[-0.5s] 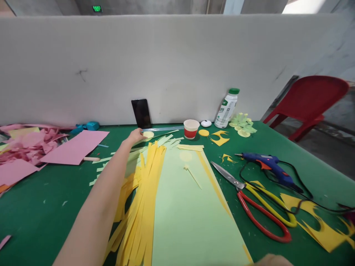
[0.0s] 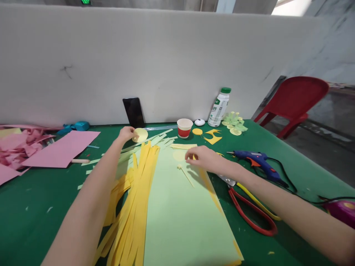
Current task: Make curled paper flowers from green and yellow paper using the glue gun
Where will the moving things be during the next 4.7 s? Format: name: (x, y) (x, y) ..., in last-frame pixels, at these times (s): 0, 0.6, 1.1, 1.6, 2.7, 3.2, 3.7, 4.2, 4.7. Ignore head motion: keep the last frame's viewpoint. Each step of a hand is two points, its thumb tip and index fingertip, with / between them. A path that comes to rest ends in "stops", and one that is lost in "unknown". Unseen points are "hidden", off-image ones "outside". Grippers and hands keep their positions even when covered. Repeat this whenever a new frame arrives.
pale yellow paper circle: (140, 135) (137, 125) (164, 156) (192, 196) (196, 207) (200, 209) (208, 226) (208, 220) (191, 185)
pale yellow paper circle: (179, 155) (176, 155) (185, 148) (209, 184) (198, 202) (197, 205) (204, 222) (203, 214) (182, 172)
scissors with red and yellow handles: (232, 185) (232, 185) (232, 185) (232, 185) (232, 185) (232, 185) (231, 183) (251, 171) (231, 202)
left hand: (138, 132)/(136, 131) (134, 124)/(132, 124) (155, 149)/(157, 150) (196, 202)/(208, 192) (197, 202)/(192, 229) (202, 205)/(193, 227) (210, 219)/(197, 246) (208, 211)/(193, 240) (186, 172)/(187, 191)
right hand: (185, 160)/(187, 162) (176, 152)/(177, 151) (183, 150)/(181, 150) (205, 191)/(205, 158) (202, 196)/(212, 203) (217, 186)/(208, 177) (251, 204)/(238, 184) (255, 194)/(235, 177) (224, 233)/(204, 202)

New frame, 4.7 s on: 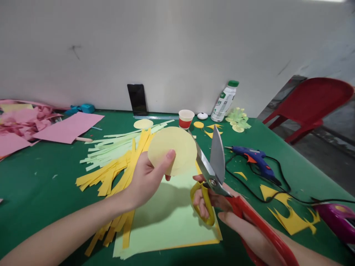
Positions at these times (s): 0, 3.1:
pale yellow paper circle: (172, 151) (183, 167)
pale yellow paper circle: (172, 151) (184, 167)
scissors with red and yellow handles: (217, 185) (214, 199)
left hand: (176, 151)/(175, 169) (185, 171)/(184, 193)
right hand: (204, 209)/(191, 183) (206, 214)/(192, 205)

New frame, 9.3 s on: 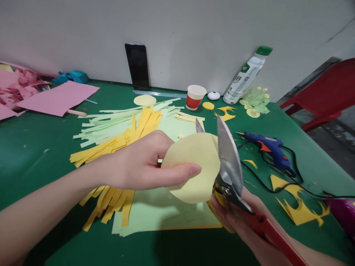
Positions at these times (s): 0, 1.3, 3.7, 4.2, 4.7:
pale yellow paper circle: (191, 167) (188, 175) (176, 192) (179, 175) (211, 148)
pale yellow paper circle: (191, 167) (189, 175) (176, 190) (179, 173) (212, 146)
scissors with red and yellow handles: (231, 194) (226, 194) (216, 169) (214, 165) hidden
left hand: (195, 170)/(161, 184) (193, 177)/(167, 192) (182, 194)/(167, 194) (176, 183)/(151, 185) (202, 160)/(221, 158)
right hand: (223, 206)/(206, 186) (219, 212)/(197, 186) (228, 202)/(197, 190) (222, 199)/(193, 183) unknown

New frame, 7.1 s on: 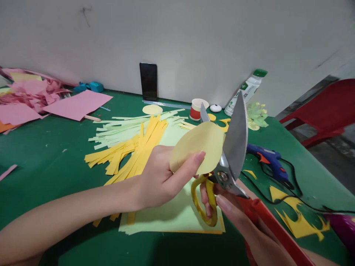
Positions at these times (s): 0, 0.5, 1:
right hand: (210, 189)/(193, 177) (210, 200)/(201, 200) (217, 206)/(196, 178)

